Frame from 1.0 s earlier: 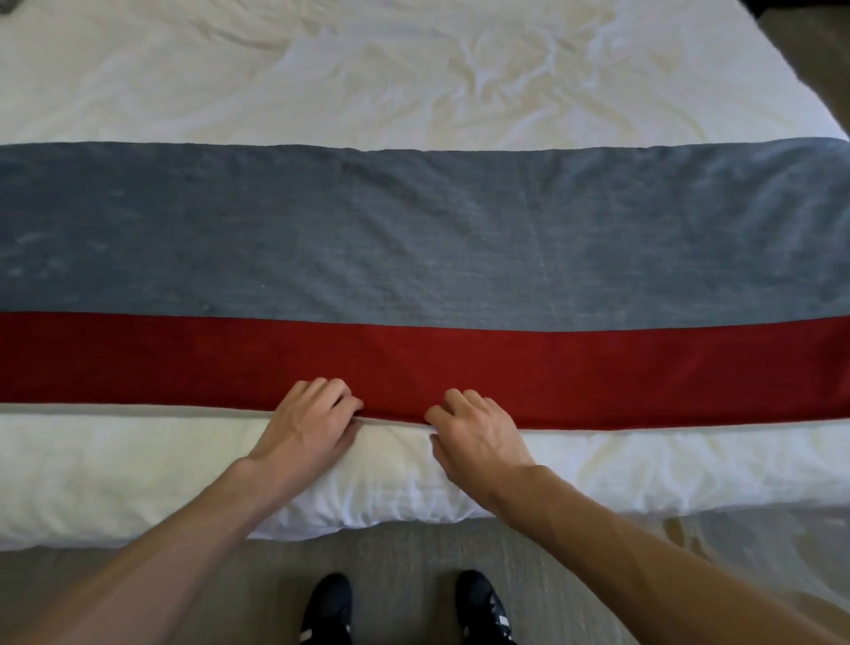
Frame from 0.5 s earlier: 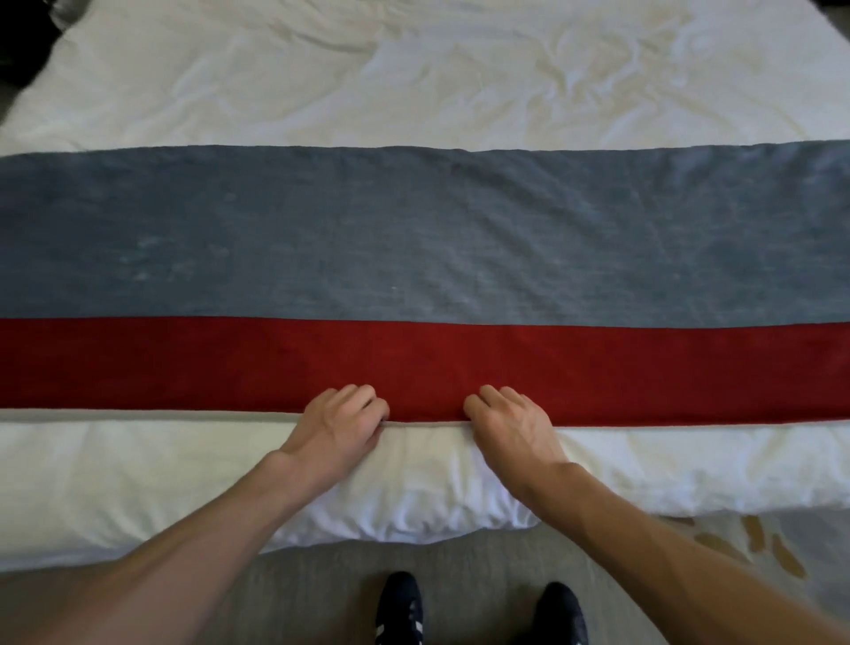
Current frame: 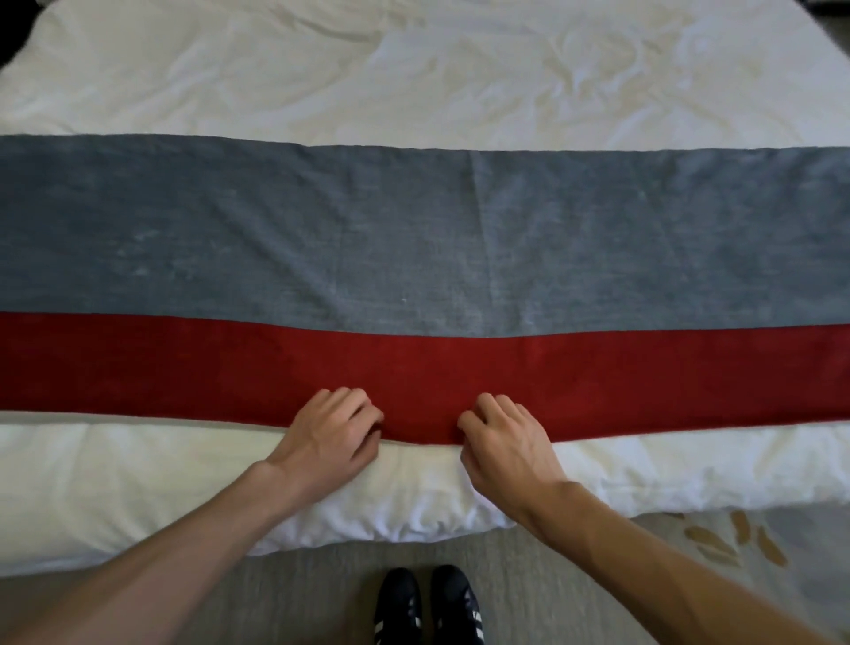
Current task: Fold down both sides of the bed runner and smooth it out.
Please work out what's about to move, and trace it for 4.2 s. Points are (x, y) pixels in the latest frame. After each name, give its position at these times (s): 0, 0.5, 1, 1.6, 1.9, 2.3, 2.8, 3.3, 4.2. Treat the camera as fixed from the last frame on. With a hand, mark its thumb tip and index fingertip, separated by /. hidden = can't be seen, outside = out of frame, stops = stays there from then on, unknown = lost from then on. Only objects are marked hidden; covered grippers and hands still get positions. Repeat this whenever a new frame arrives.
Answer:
gray and red bed runner: (471, 279) (456, 284) (320, 287) (313, 295) (281, 292) (168, 296) (52, 306) (51, 299) outside
left hand: (377, 431)/(373, 429) (208, 421)/(208, 423) (123, 435)/(120, 432) (97, 463)/(114, 458) outside outside outside outside outside
right hand: (479, 446)/(478, 447) (345, 477)/(318, 453) (239, 453)/(208, 442) (212, 500)/(192, 486) (118, 483)/(101, 476) outside outside outside outside

